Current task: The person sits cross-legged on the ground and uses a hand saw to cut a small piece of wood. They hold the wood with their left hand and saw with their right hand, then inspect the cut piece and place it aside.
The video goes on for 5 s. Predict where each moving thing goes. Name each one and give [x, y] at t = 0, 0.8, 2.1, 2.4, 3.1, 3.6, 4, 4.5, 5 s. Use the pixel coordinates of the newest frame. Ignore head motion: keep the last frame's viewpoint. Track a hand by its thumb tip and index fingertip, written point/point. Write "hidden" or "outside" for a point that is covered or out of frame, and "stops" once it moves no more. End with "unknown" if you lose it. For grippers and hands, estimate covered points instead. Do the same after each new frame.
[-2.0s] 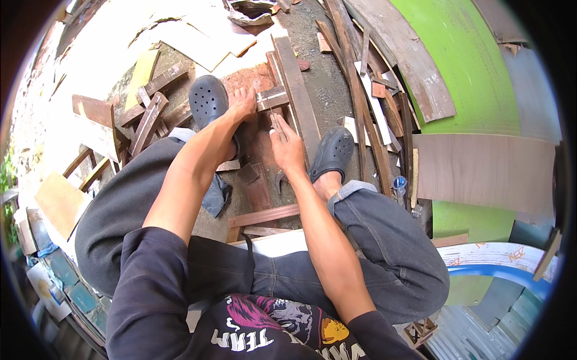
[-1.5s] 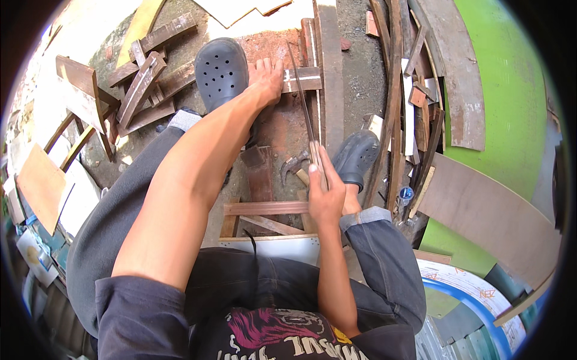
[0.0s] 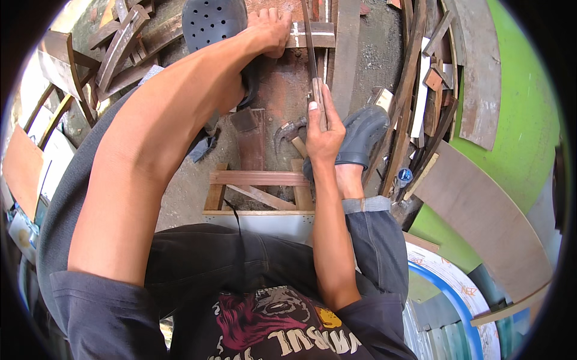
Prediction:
hand saw with wooden handle: [314, 70] [305, 67] [307, 105] [310, 81] [308, 71] [309, 92] [311, 73] [308, 113] [305, 135]
short brown wood piece with white marks: [294, 35] [294, 51] [292, 49] [296, 40] [292, 38] [293, 38] [297, 45] [295, 41] [291, 41]
left hand: [273, 42]/[282, 20] [274, 54]/[284, 30] [270, 49]/[278, 24] [274, 44]/[282, 24] [272, 49]/[280, 23] [272, 44]/[279, 23] [274, 49]/[284, 25] [275, 47]/[282, 24] [269, 48]/[276, 23]
right hand: [314, 109]/[324, 91] [295, 102]/[311, 80] [308, 137]/[313, 122] [310, 124]/[315, 114] [310, 107]/[315, 96] [311, 130]/[316, 117] [309, 118]/[314, 107] [311, 146]/[318, 132] [306, 157]/[314, 142]

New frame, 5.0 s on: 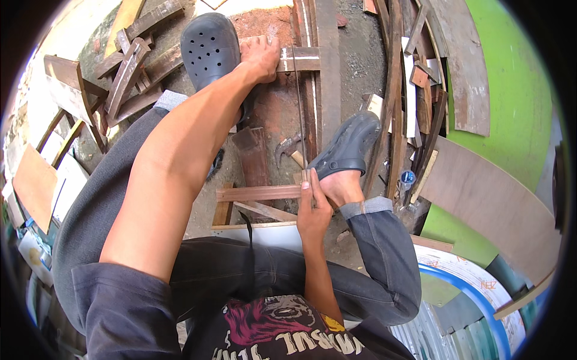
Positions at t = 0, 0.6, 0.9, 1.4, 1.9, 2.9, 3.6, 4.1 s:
hand saw with wooden handle: [303, 144] [303, 72] [304, 121] [306, 78] [304, 78] [306, 97] [303, 100] [305, 134]
right hand: [305, 165]/[312, 151] [306, 99]/[314, 90] [304, 147]/[312, 134] [310, 117]/[316, 106] [309, 112]/[317, 102] [310, 129]/[317, 120] [307, 132]/[311, 125] [304, 151]/[311, 142]

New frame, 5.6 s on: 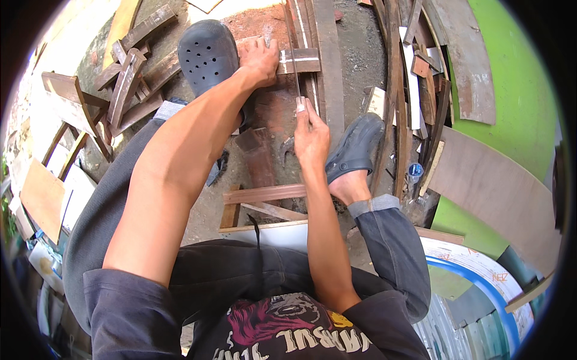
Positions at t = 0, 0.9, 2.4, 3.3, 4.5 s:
hand saw with wooden handle: [298, 85] [298, 87] [303, 99] [299, 93] [291, 91]
short brown wood piece with white marks: [283, 61] [283, 59] [279, 49] [266, 58] [264, 63]
left hand: [266, 69]/[269, 47] [264, 70]/[266, 46] [267, 64]/[268, 37] [280, 69]/[263, 48] [264, 75]/[256, 50]
right hand: [304, 111]/[308, 104] [303, 114]/[307, 110] [314, 123]/[317, 117] [321, 98]/[313, 91] [303, 126]/[314, 110]

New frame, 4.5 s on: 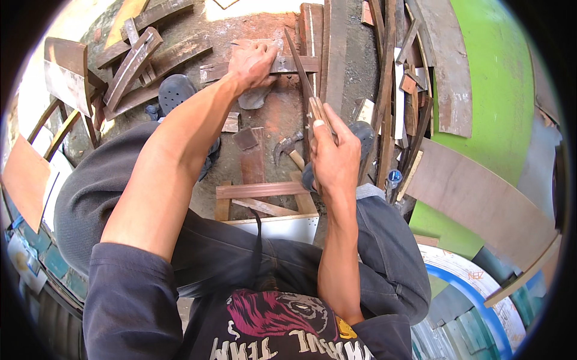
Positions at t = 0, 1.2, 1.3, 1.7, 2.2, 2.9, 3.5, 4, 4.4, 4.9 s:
hand saw with wooden handle: [309, 94] [309, 94] [312, 106] [305, 80] [311, 103] [306, 111] [308, 111] [313, 105] [314, 113] [315, 121]
short brown wood piece with white marks: [274, 66] [274, 68] [277, 70] [281, 76] [281, 70] [275, 76] [273, 75] [279, 74] [278, 77] [279, 86]
left hand: [272, 77]/[269, 52] [273, 77]/[271, 56] [273, 78]/[272, 56] [275, 84]/[277, 63] [275, 81]/[277, 57] [267, 78]/[273, 66] [268, 88]/[268, 61] [278, 86]/[274, 59] [276, 90]/[273, 65] [274, 97]/[276, 72]
right hand: [319, 125]/[325, 114] [319, 121]/[324, 111] [318, 124]/[322, 115] [307, 101]/[314, 92] [317, 125]/[324, 111] [316, 144]/[321, 131] [316, 144]/[320, 132] [320, 138]/[323, 124] [318, 147]/[323, 130] [322, 155]/[327, 137]

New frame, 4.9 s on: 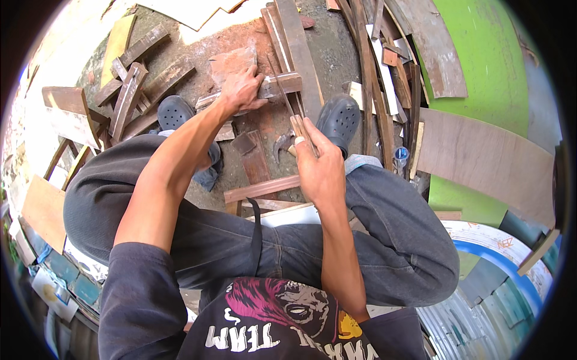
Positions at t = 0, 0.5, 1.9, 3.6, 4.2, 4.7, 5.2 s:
hand saw with wooden handle: [290, 110] [298, 108] [300, 131] [295, 118] [296, 117] [294, 106] [298, 122]
short brown wood piece with white marks: [263, 88] [268, 83] [271, 83] [272, 87] [272, 84] [276, 90] [274, 82]
left hand: [260, 100]/[258, 77] [269, 96]/[264, 73] [266, 95]/[258, 76] [269, 99]/[259, 79] [266, 98]/[257, 79] [272, 100]/[264, 80] [271, 93]/[262, 74]
right hand: [302, 140]/[308, 123] [309, 138]/[313, 125] [311, 162]/[314, 142] [309, 156]/[313, 138] [311, 154]/[312, 135] [306, 135]/[310, 122] [304, 176]/[321, 135]

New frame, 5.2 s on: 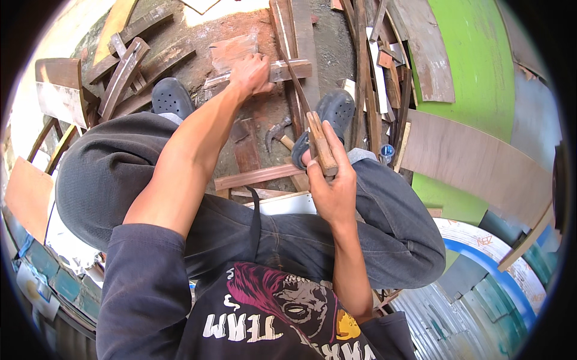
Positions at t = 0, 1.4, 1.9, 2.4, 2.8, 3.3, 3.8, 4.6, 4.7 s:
hand saw with wooden handle: [307, 108] [301, 89] [301, 101] [303, 92] [307, 108] [297, 76] [300, 84] [302, 107] [312, 138]
right hand: [309, 160]/[327, 122] [312, 139]/[316, 104] [313, 153]/[318, 119] [306, 138]/[315, 103] [311, 155]/[320, 116] [306, 114]/[312, 82] [309, 130]/[316, 98] [312, 155]/[318, 117] [324, 191]/[330, 152]

